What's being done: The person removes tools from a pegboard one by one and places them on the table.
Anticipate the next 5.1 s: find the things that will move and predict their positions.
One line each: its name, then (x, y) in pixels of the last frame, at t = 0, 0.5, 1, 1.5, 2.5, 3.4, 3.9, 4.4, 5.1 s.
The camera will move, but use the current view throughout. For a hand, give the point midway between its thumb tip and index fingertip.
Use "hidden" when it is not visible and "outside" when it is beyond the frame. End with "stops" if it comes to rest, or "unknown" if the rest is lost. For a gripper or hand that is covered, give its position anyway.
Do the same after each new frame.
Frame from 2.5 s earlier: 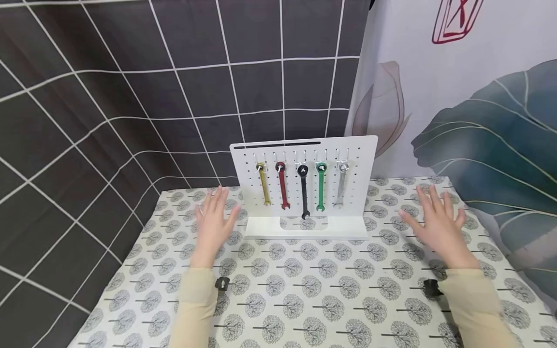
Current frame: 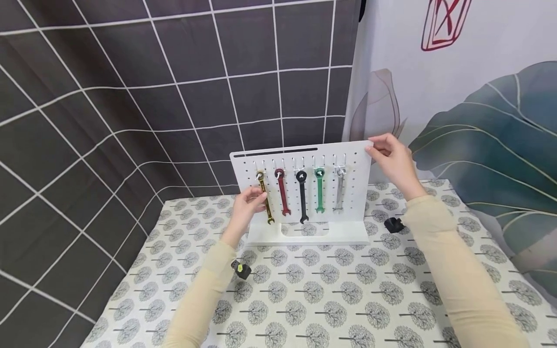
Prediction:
gold wrench: (265, 197) (262, 200) (259, 205) (237, 199) (229, 229) (228, 243) stops
left hand: (269, 194) (266, 196) (262, 200) (240, 196) (234, 224) (234, 240) (233, 240) (232, 241) (232, 232)

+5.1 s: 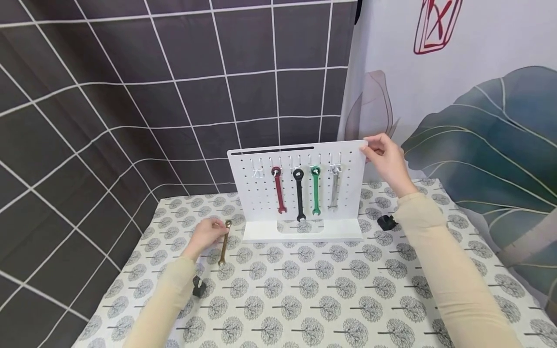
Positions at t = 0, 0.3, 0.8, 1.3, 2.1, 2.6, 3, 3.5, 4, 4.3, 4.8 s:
red wrench: (279, 189) (279, 189) (279, 189) (279, 189) (281, 191) (279, 196) (279, 197) (275, 203) (268, 205) (247, 211) (214, 214)
left hand: (229, 230) (234, 213) (254, 196) (274, 189) (281, 186) (282, 187) (282, 187) (279, 192) (271, 197) (250, 202) (217, 203)

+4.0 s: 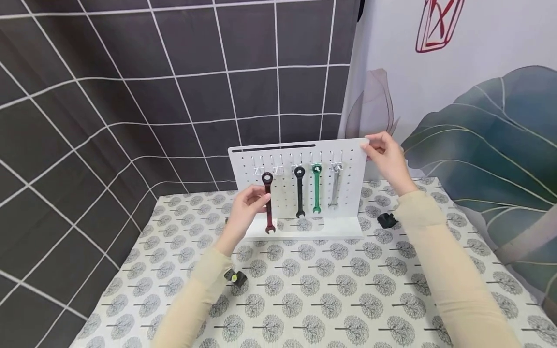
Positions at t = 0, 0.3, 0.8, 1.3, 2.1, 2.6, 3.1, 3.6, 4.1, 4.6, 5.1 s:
red wrench: (269, 203) (247, 209) (215, 212) (210, 217) (210, 224) (208, 232) (212, 236) (215, 236) stops
left hand: (272, 195) (251, 200) (219, 201) (211, 204) (211, 212) (210, 219) (215, 224) (217, 225) (216, 225) (217, 224) (239, 205)

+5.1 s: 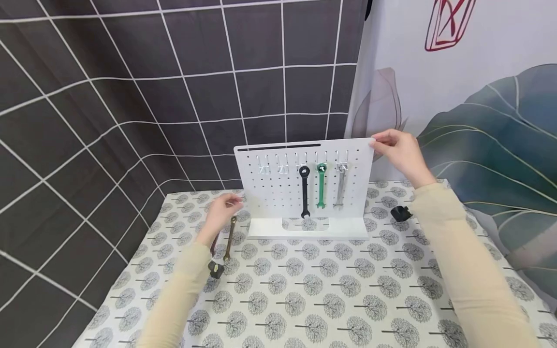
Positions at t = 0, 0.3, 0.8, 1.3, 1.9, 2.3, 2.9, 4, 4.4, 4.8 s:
left hand: (244, 203) (260, 197) (269, 196) (284, 190) (307, 183) (309, 183) stops

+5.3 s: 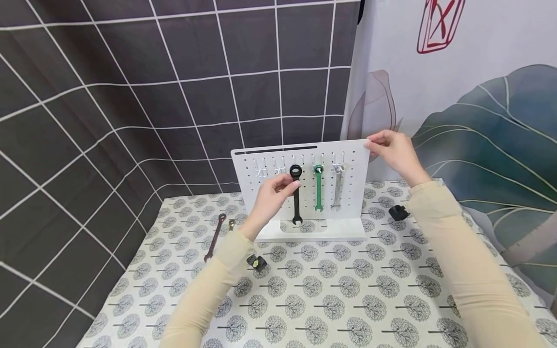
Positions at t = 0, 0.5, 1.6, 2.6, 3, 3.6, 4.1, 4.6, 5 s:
black wrench: (297, 195) (286, 194) (239, 189) (196, 192) (187, 197) (190, 212) (192, 224) (191, 232) (192, 234)
left hand: (302, 184) (291, 181) (242, 173) (197, 175) (189, 177) (193, 192) (198, 203) (197, 213) (196, 215)

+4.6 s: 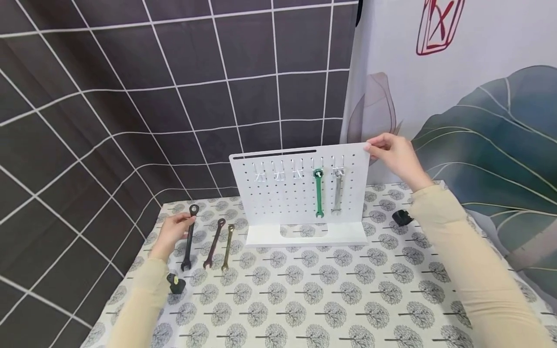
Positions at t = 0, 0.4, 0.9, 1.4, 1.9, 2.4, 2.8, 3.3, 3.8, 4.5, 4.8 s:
left hand: (195, 218) (195, 221) (197, 224) (202, 227) (202, 231) (201, 233) (200, 233) (199, 234) (199, 234) (200, 234) (206, 225)

